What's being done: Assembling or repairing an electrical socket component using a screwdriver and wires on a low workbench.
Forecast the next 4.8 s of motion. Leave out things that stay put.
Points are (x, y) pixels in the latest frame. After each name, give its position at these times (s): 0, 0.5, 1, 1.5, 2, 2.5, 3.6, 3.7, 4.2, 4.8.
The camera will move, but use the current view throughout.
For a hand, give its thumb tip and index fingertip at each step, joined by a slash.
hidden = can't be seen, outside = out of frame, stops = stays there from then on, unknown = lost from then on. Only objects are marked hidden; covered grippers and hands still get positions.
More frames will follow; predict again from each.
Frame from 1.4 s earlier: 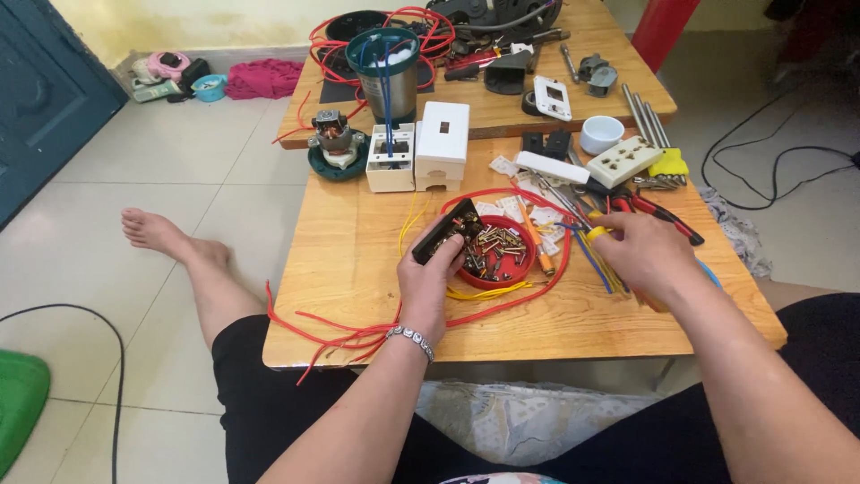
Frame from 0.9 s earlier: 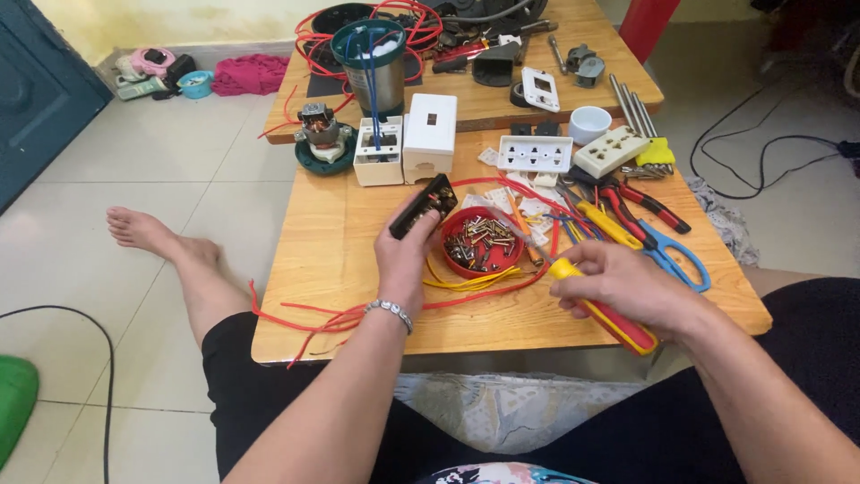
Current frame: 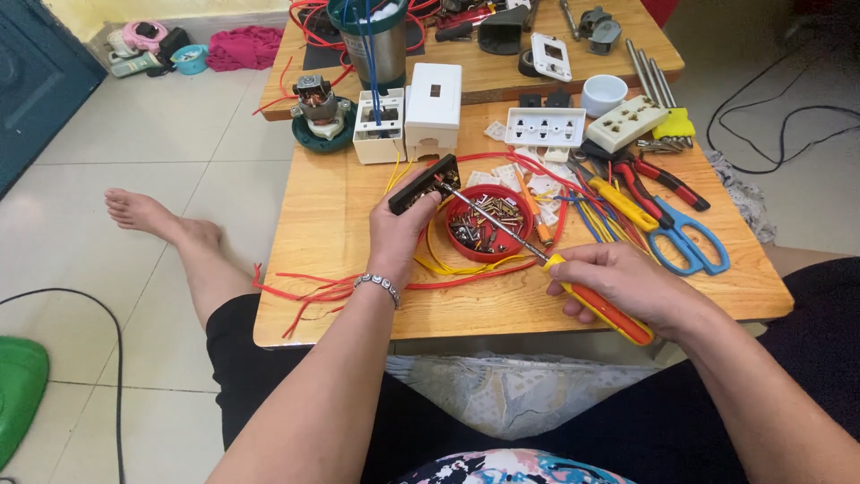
large yellow and orange screwdriver: (558, 268) (553, 270) (566, 267) (568, 256) (559, 254) (567, 235) (553, 243) (556, 247) (557, 248) (606, 217)
left hand: (440, 195)/(420, 169) (441, 197)/(422, 170) (442, 205)/(432, 177) (442, 208)/(435, 184) (440, 204)/(423, 176) (444, 205)/(424, 176) (448, 209)/(433, 177) (448, 207)/(431, 175) (447, 206)/(432, 175) (442, 194)/(419, 167)
right hand: (551, 276)/(546, 270) (555, 265)/(549, 294) (573, 259)/(560, 284) (565, 266)/(569, 290) (556, 272)/(559, 254) (551, 244)/(551, 242) (522, 240)/(525, 250) (517, 245)/(522, 242) (518, 235)/(522, 245) (561, 194)/(557, 187)

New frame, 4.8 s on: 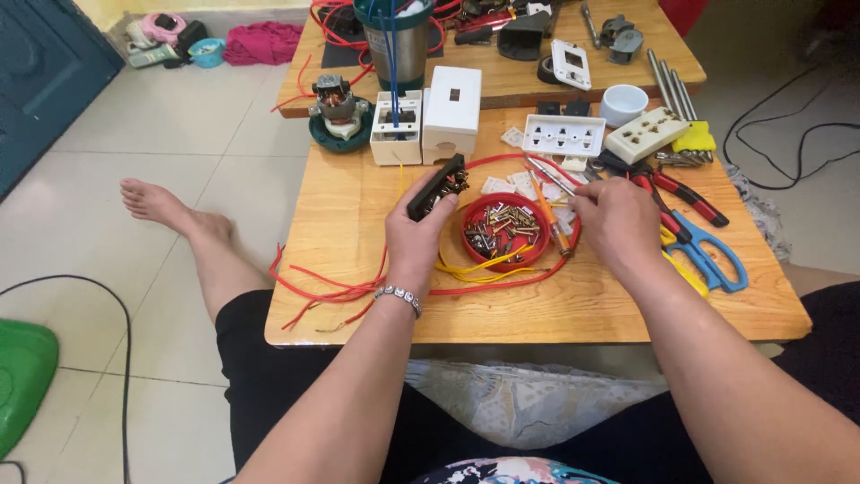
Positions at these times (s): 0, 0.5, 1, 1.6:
black socket module: (438, 187) (476, 185) (490, 192) (480, 184)
long red wire: (576, 231) (564, 251) (541, 245) (534, 228)
left hand: (458, 199)/(435, 170) (500, 210)/(478, 163) (506, 215)/(494, 174) (489, 197)/(481, 166)
right hand: (578, 202)/(573, 196) (526, 185)/(525, 178) (512, 188)/(513, 182) (510, 191)/(506, 187)

